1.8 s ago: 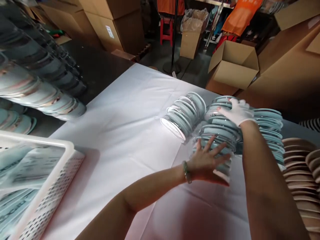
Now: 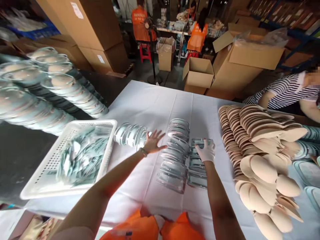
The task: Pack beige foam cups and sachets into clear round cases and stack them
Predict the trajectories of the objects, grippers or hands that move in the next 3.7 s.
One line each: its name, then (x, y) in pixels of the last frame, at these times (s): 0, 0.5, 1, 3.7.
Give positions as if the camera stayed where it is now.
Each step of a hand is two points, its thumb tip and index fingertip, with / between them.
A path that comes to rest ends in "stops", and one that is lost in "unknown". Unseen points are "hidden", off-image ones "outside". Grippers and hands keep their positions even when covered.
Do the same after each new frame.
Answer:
long row of clear cases: (175, 155) (175, 149) (173, 150) (140, 202)
short row of clear cases: (199, 163) (203, 155) stops
left hand: (166, 146)/(165, 134) (179, 186)/(176, 163) (179, 175)/(175, 155) (132, 204)/(132, 203)
right hand: (197, 144)/(205, 139) (177, 142)/(181, 137) (173, 121)/(178, 117) (163, 212)/(164, 190)

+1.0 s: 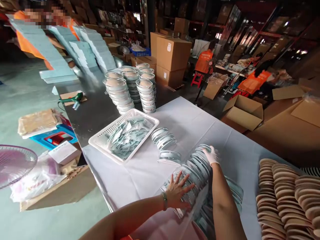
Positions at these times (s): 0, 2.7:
long row of clear cases: (190, 177) (156, 208)
left hand: (191, 209)/(194, 184) (149, 204)/(148, 204)
right hand: (204, 148)/(209, 146) (175, 237)/(179, 213)

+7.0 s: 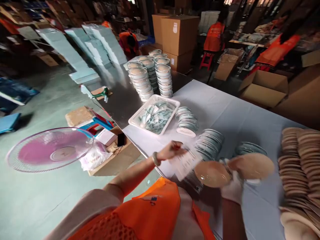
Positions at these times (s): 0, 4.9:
left hand: (186, 150)/(182, 152) (205, 189)/(207, 194)
right hand: (225, 168)/(223, 168) (211, 221)/(208, 201)

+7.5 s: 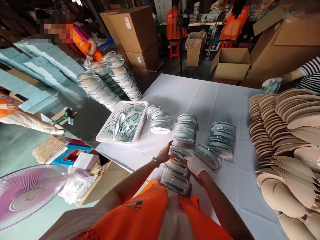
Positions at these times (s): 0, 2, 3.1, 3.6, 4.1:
pair of beige foam cups: hidden (171, 159) (143, 140) (154, 153) (174, 176)
left hand: (178, 156)/(175, 143) (106, 128)/(108, 128) (103, 180)/(112, 182) (139, 170)/(148, 166) (162, 168)/(165, 168)
right hand: (189, 162)/(184, 161) (187, 168)/(196, 159) (134, 136)/(141, 137) unknown

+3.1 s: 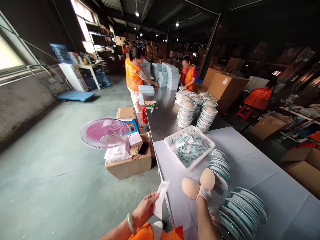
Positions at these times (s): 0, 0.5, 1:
pair of beige foam cups: (199, 184) (218, 220) outside
left hand: (160, 193)/(159, 200) (206, 231)/(209, 232) outside

